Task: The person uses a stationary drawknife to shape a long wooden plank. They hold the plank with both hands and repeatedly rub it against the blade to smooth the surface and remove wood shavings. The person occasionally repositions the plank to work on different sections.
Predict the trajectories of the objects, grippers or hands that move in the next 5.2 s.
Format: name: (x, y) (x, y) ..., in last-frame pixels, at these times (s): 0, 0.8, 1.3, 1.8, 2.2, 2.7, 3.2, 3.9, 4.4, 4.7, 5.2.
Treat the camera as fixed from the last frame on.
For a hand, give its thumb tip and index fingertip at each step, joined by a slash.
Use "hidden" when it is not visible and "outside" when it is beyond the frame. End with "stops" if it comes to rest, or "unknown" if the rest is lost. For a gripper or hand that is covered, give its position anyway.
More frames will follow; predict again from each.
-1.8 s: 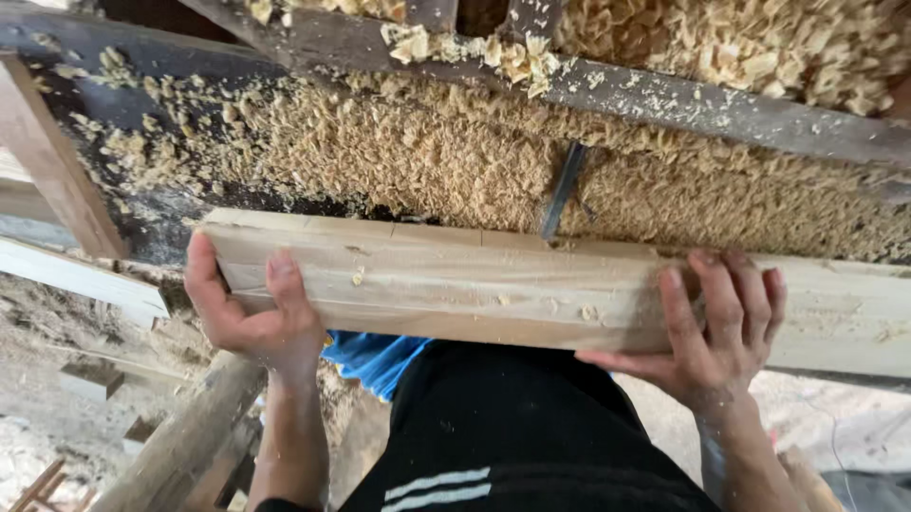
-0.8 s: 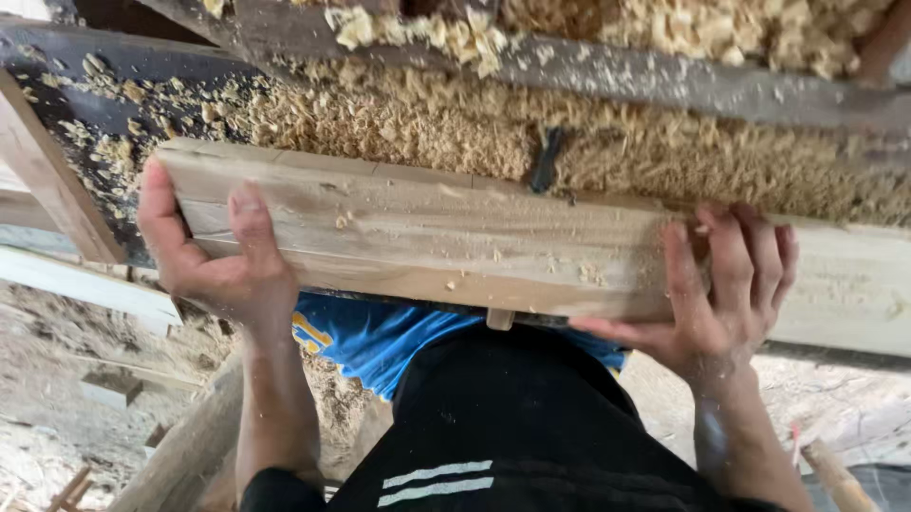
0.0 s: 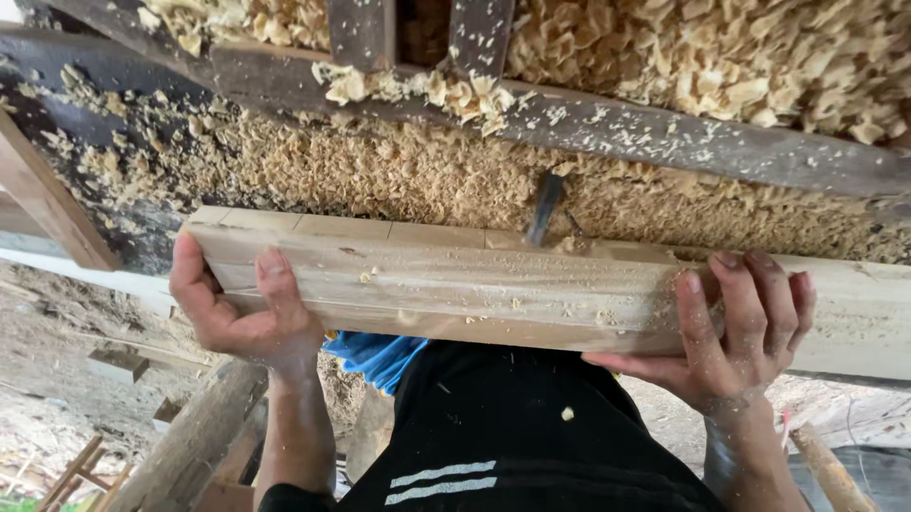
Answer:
long pale wooden plank: (572, 296) (589, 328) (581, 304) (591, 322) (589, 335) (595, 312) (597, 323) (596, 313) (598, 298) (612, 316) (576, 320)
left hand: (264, 258)/(198, 240) (295, 278)/(219, 257) (276, 265)/(209, 238) (272, 250)/(192, 223) (298, 300)/(231, 289) (298, 272)/(235, 251) (291, 257)/(217, 237) (305, 277)/(240, 259) (304, 263)/(238, 248) (325, 248)/(251, 227) (525, 393)/(491, 282)
right hand: (593, 359)/(680, 276) (602, 375)/(689, 294) (602, 370)/(687, 281) (602, 369)/(697, 285) (618, 390)/(699, 313) (610, 374)/(697, 289) (605, 372)/(709, 293) (622, 372)/(698, 296) (633, 357)/(708, 276) (633, 342)/(727, 263) (584, 358)/(636, 278)

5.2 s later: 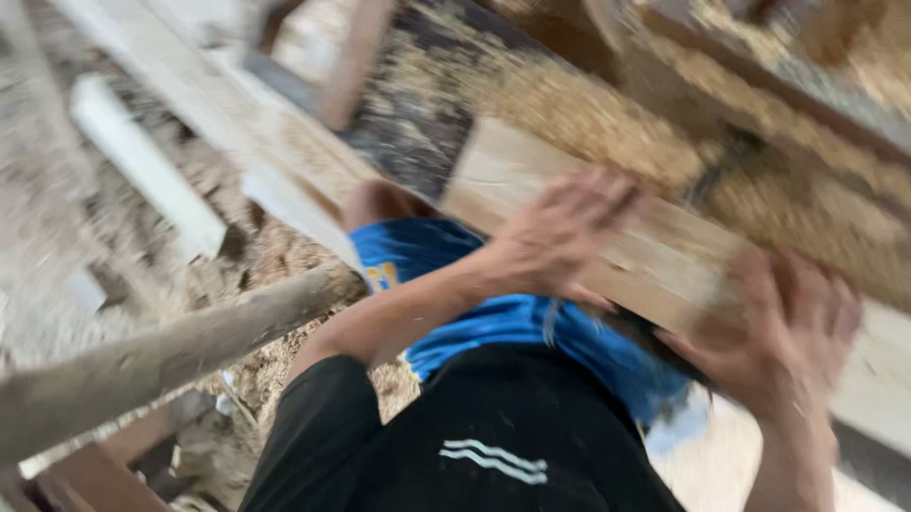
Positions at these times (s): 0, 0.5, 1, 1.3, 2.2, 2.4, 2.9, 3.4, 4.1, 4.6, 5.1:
long pale wooden plank: (683, 270) (669, 300) (678, 247) (669, 271) (673, 257) (660, 258) (653, 278) (653, 291) (702, 289) (703, 271) (702, 261)
left hand: (610, 326)/(645, 196) (569, 309)/(587, 208) (598, 255)/(609, 163) (576, 268)/(585, 182) (574, 275)/(579, 187) (591, 252)/(592, 154) (538, 288)/(545, 206) (548, 301)/(582, 192) (596, 279)/(647, 183) (592, 253)/(638, 181) (589, 261)/(623, 171)
right hand: (658, 331)/(742, 254) (611, 332)/(697, 255) (617, 317)/(698, 246) (625, 325)/(704, 256) (606, 318)/(696, 243) (615, 308)/(687, 230) (607, 322)/(680, 265) (611, 348)/(693, 287) (649, 347)/(734, 280) (650, 327)/(741, 259) (645, 315)/(733, 238)

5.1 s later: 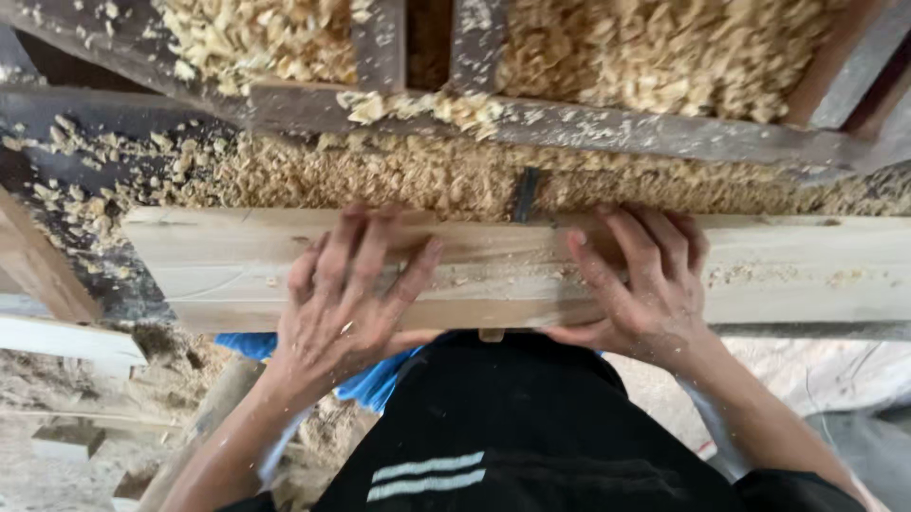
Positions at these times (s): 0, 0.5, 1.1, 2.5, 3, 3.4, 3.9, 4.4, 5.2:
long pale wooden plank: (555, 274) (579, 271) (581, 302) (574, 300) (576, 280) (584, 268) (586, 266) (588, 310) (588, 277)
left hand: (452, 332)/(432, 232) (466, 329)/(472, 236) (471, 363)/(457, 276) (335, 291)/(302, 267) (329, 267)/(296, 241) (334, 255)/(299, 228) (334, 248)/(297, 220) (357, 297)/(318, 269) (348, 271)/(311, 243)
right hand: (535, 333)/(573, 236) (577, 328)/(613, 237) (562, 354)/(591, 268) (535, 365)/(596, 272) (533, 346)/(602, 256) (538, 341)/(606, 248) (545, 331)/(609, 240) (545, 361)/(602, 270) (549, 349)/(607, 258)

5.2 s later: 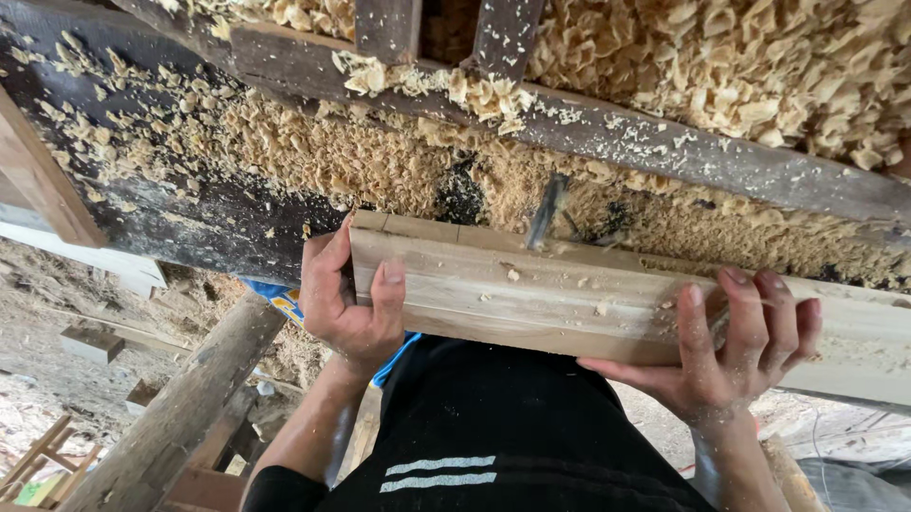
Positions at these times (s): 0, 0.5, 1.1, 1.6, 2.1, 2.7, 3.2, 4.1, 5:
long pale wooden plank: (659, 311) (673, 302) (662, 331) (698, 309) (679, 317) (682, 304) (692, 297) (699, 316) (692, 349)
left hand: (389, 264)/(352, 227) (391, 236)/(351, 203) (398, 277)/(361, 242) (409, 250)/(369, 209) (408, 238)/(372, 203) (419, 261)/(377, 221) (420, 241)/(380, 200) (433, 265)/(391, 227) (436, 269)/(390, 225)
right hand: (591, 370)/(681, 287) (597, 350)/(701, 270) (601, 377)/(688, 300) (595, 355)/(746, 290) (596, 354)/(743, 278) (602, 360)/(737, 276) (609, 349)/(749, 262) (610, 362)/(747, 286) (607, 368)/(746, 283)

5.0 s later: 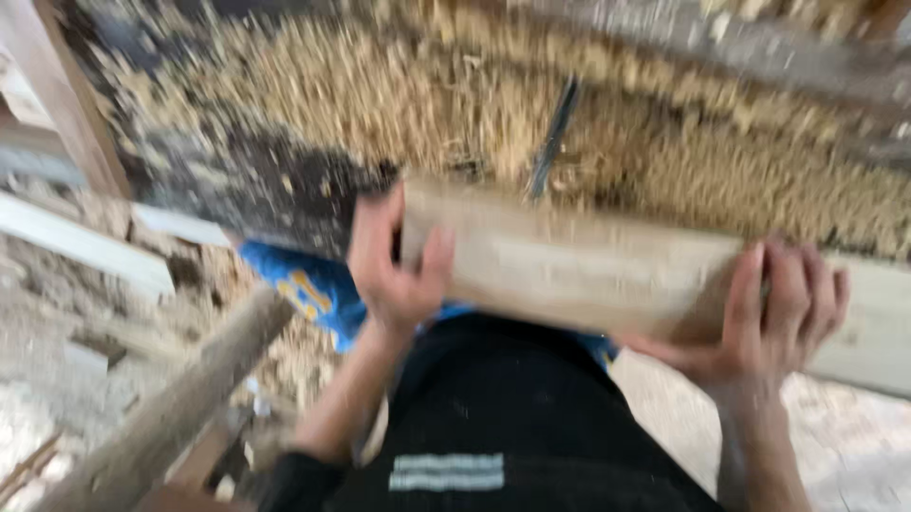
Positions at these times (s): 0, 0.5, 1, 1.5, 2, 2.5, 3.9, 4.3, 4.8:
long pale wooden plank: (697, 289) (697, 277) (701, 264) (706, 279) (694, 282) (701, 256) (708, 321) (730, 300) (736, 288)
left hand: (450, 219)/(409, 171) (452, 231)/(412, 190) (455, 224)/(412, 180) (451, 206)/(410, 167) (454, 237)/(411, 198) (467, 224)/(419, 182) (525, 330)/(488, 181) (511, 293)/(481, 170) (486, 312)/(455, 208)
right hand: (614, 333)/(745, 234) (622, 342)/(742, 248) (625, 338)/(751, 243) (630, 324)/(768, 234) (633, 337)/(752, 250) (637, 329)/(761, 236) (567, 328)/(634, 223) (587, 309)/(657, 211) (570, 326)/(640, 237)

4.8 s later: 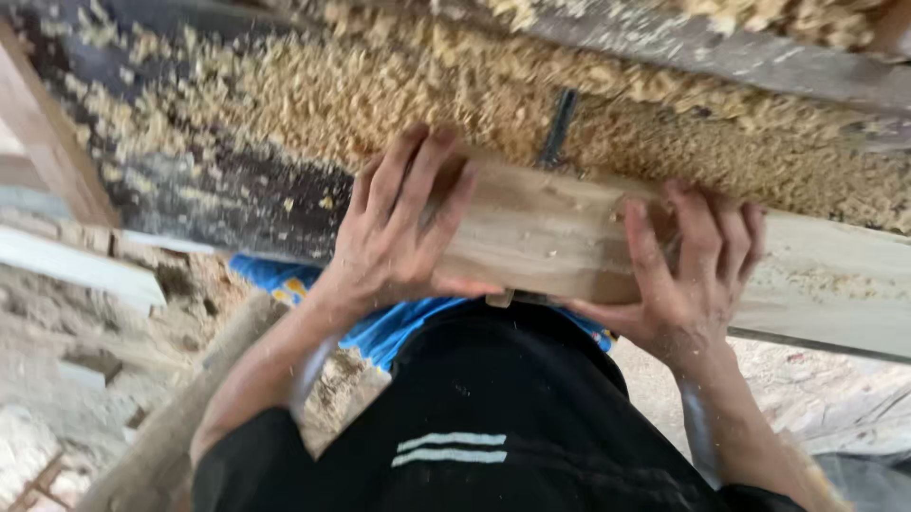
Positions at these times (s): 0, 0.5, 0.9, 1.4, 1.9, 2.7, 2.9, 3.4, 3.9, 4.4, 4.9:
long pale wooden plank: (715, 262) (700, 256) (696, 242) (679, 269) (670, 261) (702, 267) (711, 258) (706, 235) (730, 236) (723, 221) (695, 219)
left hand: (482, 295)/(449, 196) (510, 267)/(477, 148) (505, 263)/(477, 145) (476, 301)/(442, 194) (500, 295)/(465, 167) (514, 289)/(516, 183) (502, 290)/(513, 172) (488, 269)/(475, 164) (517, 261)/(516, 162) (507, 240)/(498, 132) (485, 244)/(469, 123)
right hand: (562, 305)/(625, 218) (556, 293)/(621, 196) (556, 290)/(614, 190) (544, 314)/(599, 224) (539, 309)/(593, 222) (567, 298)/(636, 220) (575, 296)/(636, 210) (555, 289)/(609, 198) (574, 277)/(639, 186) (570, 269)/(635, 170) (555, 254)/(596, 153)

